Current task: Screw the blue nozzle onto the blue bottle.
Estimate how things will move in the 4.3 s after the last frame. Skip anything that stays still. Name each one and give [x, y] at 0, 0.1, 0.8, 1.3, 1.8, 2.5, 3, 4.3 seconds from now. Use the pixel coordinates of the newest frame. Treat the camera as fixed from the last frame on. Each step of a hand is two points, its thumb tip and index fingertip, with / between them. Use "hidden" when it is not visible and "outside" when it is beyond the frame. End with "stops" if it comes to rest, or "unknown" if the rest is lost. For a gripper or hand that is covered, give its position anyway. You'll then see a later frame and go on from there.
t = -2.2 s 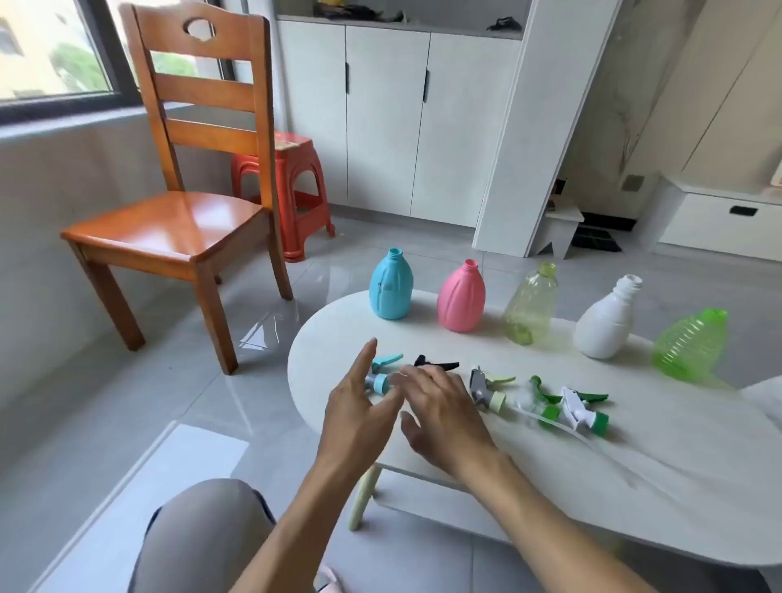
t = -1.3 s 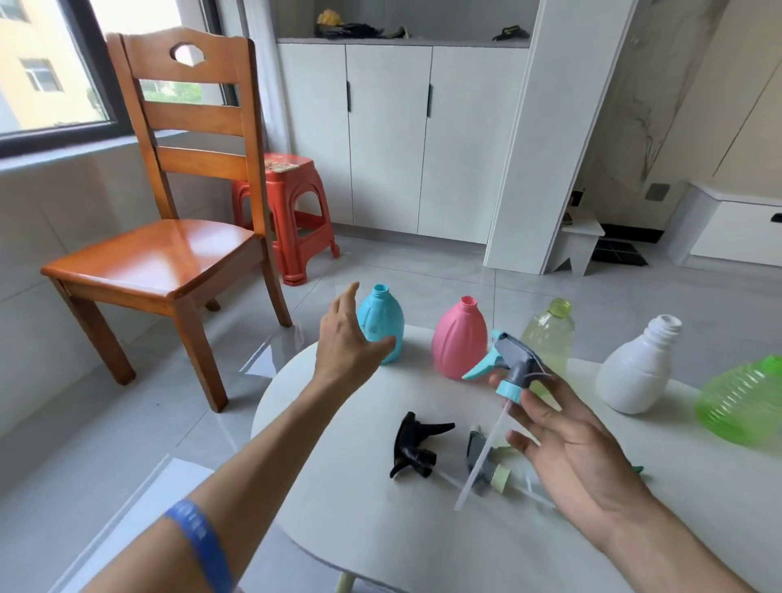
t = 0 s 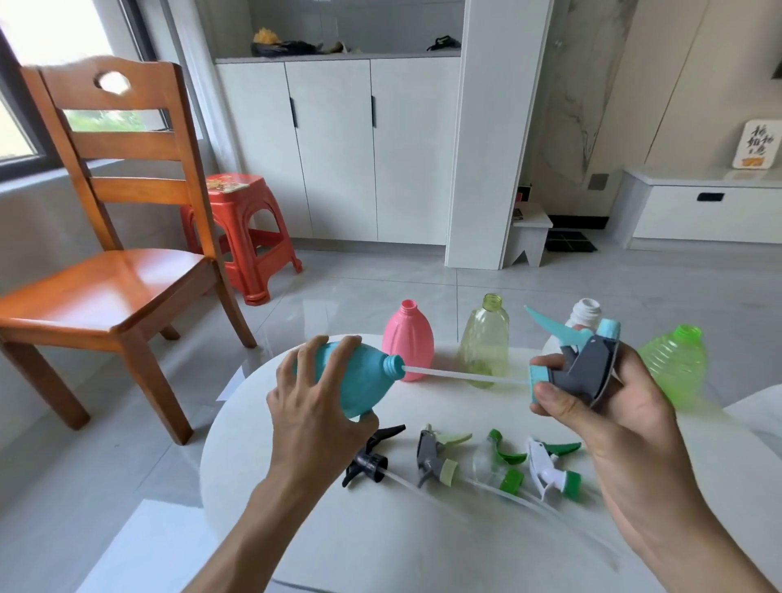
blue bottle: [357, 377] [361, 377] [385, 380] [423, 405] [426, 422] [427, 428] [427, 441] [428, 429]
blue and gray spray nozzle: [584, 361] [587, 359] [606, 357] [541, 381] [505, 400] [500, 413] [503, 439] [511, 452]
left hand: [363, 418]/[355, 345] [370, 419]/[364, 345] [389, 427]/[378, 349] [426, 458]/[419, 371] [436, 472]/[429, 380] [438, 478]/[435, 387] [430, 491]/[438, 400] [423, 480]/[430, 389]
right hand: [545, 392]/[558, 347] [544, 395]/[560, 341] [562, 383]/[587, 348] [501, 416]/[514, 381] [478, 434]/[495, 385] [498, 438]/[487, 395] [480, 456]/[480, 431] [473, 443]/[485, 403]

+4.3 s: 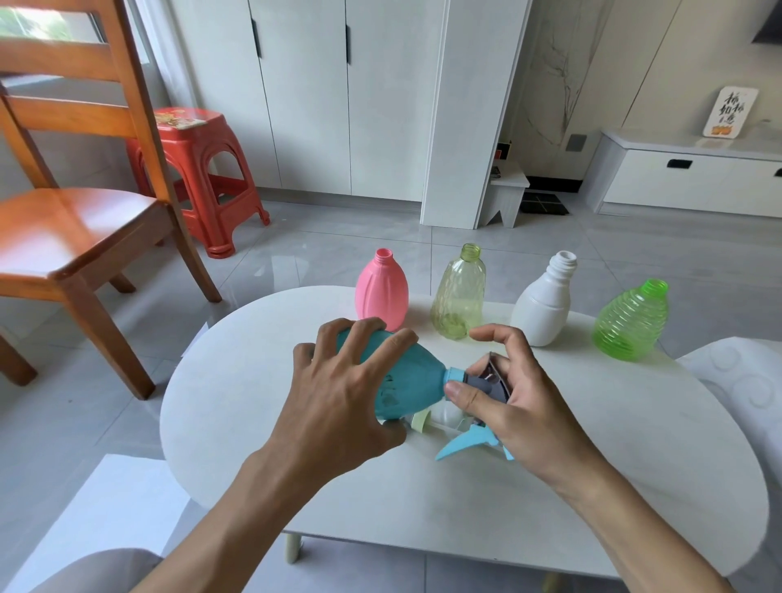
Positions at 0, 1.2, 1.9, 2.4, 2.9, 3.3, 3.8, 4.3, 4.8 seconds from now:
blue bottle: [402, 378] [403, 380] [397, 380] [446, 404] [449, 452] [449, 424] [449, 393] [451, 401] [467, 415]
blue and gray spray nozzle: [486, 397] [486, 384] [481, 368] [525, 338] [507, 335] [514, 320] [525, 308] [500, 310] [555, 336]
left hand: [396, 426]/[406, 337] [404, 426]/[405, 341] [404, 428]/[403, 345] [463, 459]/[447, 364] [453, 487]/[466, 414] [475, 465]/[454, 376] [476, 435]/[441, 341] [486, 447]/[448, 349] [488, 464]/[464, 365]
right hand: [448, 389]/[462, 350] [493, 350]/[490, 349] [484, 390]/[457, 333] [502, 363]/[487, 322] [498, 374]/[456, 365] [492, 357]/[486, 361] [505, 347]/[470, 324] [477, 351]/[470, 354] [490, 346]/[501, 386]

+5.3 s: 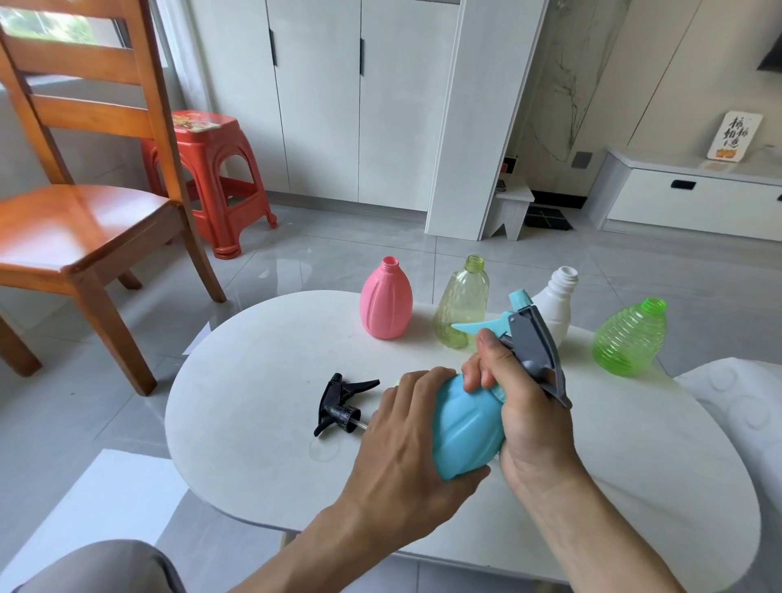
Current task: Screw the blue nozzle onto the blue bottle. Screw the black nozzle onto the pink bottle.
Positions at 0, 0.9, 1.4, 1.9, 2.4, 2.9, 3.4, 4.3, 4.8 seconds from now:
blue bottle: [464, 423] [438, 414] [361, 324] [305, 286] stops
blue and gray spray nozzle: [529, 340] [496, 324] [371, 249] [302, 226] stops
black spray nozzle: [338, 403] [338, 403] [338, 403] [338, 403] [338, 403] [338, 403] [345, 405] [403, 385] [481, 327]
left hand: [488, 472]/[460, 379] [460, 462]/[445, 359] [387, 363]/[349, 285] [322, 306]/[295, 259] [319, 310]/[291, 260] [300, 362]/[276, 317] [339, 433]/[364, 355] [425, 425]/[422, 339] [395, 324]/[364, 284]
right hand: [479, 336]/[490, 381] [477, 353]/[459, 344] [415, 378]/[420, 340] [396, 411]/[391, 386] [383, 424]/[375, 401] [390, 421]/[382, 400] [421, 431]/[410, 407] [440, 411]/[411, 387] [470, 355]/[505, 302]

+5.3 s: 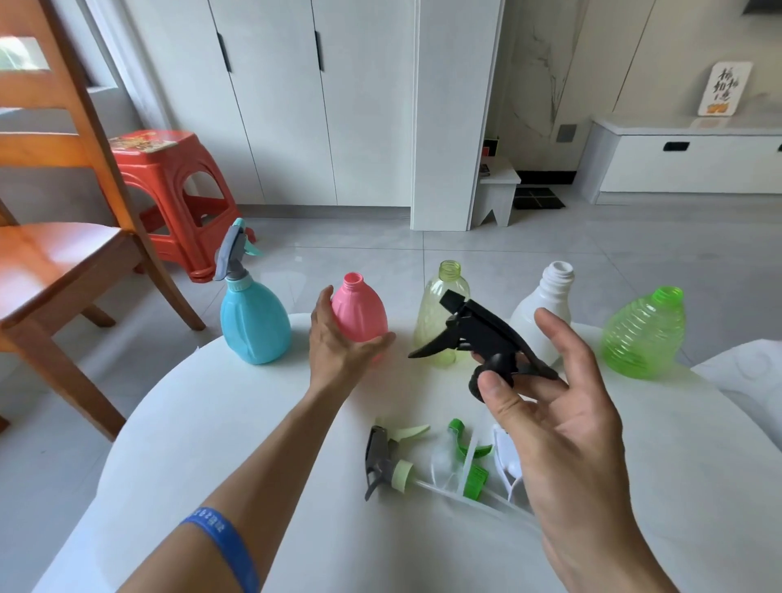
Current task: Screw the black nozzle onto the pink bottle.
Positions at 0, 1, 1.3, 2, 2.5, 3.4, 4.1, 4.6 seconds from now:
pink bottle: [359, 315] [298, 371] [305, 357] [357, 382] [377, 397] [384, 408] [374, 402] [376, 404]
black spray nozzle: [484, 339] [605, 306] [576, 317] [516, 348] [474, 375] [484, 380] [465, 400] [477, 444]
left hand: [393, 336]/[333, 288] [310, 421]/[282, 328] [309, 408]/[284, 316] [351, 435]/[344, 337] [368, 452]/[363, 353] [377, 465]/[370, 362] [366, 452]/[364, 355] [362, 449]/[369, 357]
right hand: [483, 382]/[537, 309] [563, 333]/[587, 299] [545, 345]/[564, 311] [480, 377]/[499, 353] [438, 415]/[454, 368] [424, 409]/[486, 309] [463, 425]/[460, 342] [458, 404]/[471, 371]

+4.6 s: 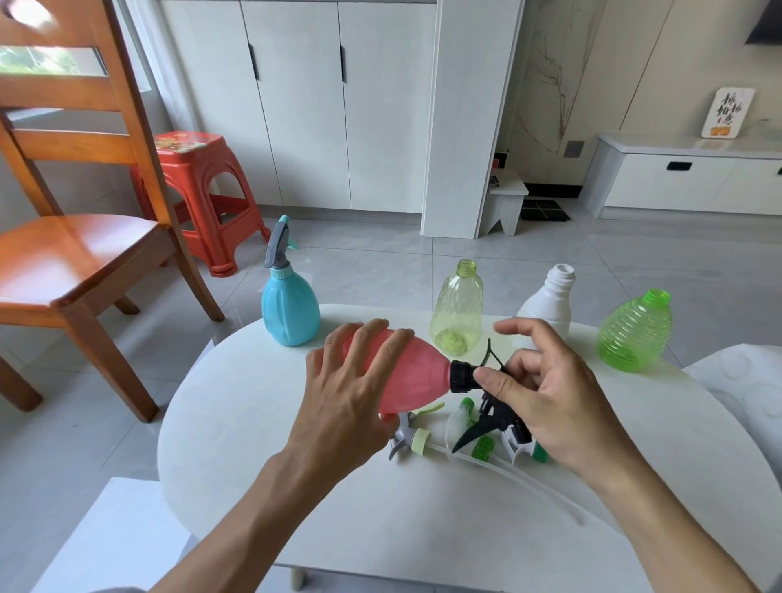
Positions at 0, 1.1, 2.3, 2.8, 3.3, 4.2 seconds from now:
pink bottle: [406, 373] [393, 361] [404, 372] [432, 398] [445, 418] [443, 414]
black spray nozzle: [491, 401] [473, 358] [494, 392] [483, 345] [488, 325] [490, 318]
left hand: [391, 411]/[403, 332] [384, 407]/[387, 325] [401, 410]/[395, 332] [448, 447]/[442, 353] [469, 467]/[451, 375] [466, 459]/[456, 369]
right hand: [476, 370]/[489, 344] [488, 385]/[479, 345] [486, 367]/[482, 375] [491, 372]/[465, 333] [497, 355]/[472, 348] [474, 358]/[463, 351]

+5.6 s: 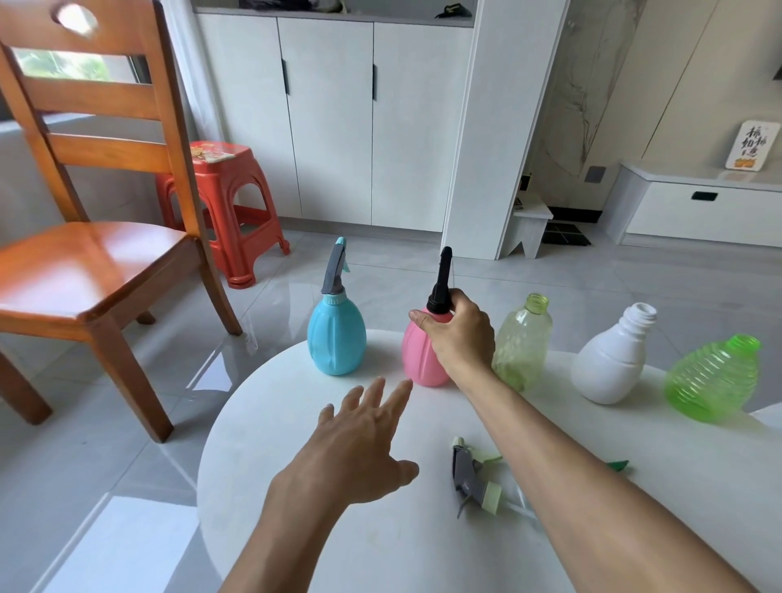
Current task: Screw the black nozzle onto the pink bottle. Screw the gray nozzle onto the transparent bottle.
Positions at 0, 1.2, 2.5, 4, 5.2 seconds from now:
pink bottle: [428, 348] [443, 343] stops
transparent yellowish bottle: [522, 344] [541, 354] [456, 391] [457, 416] [490, 423]
gray and pale green spray nozzle: [470, 477] [470, 477] [610, 340] [722, 318] [584, 376]
left hand: [415, 459]/[411, 370] [532, 420]/[514, 316] [458, 438]/[438, 339] [452, 450]/[448, 355] [474, 467]/[476, 365]
right hand: [412, 309]/[432, 306] [546, 323]/[550, 299] [609, 390]/[617, 344] [690, 353]/[711, 341] [564, 419]/[613, 333]

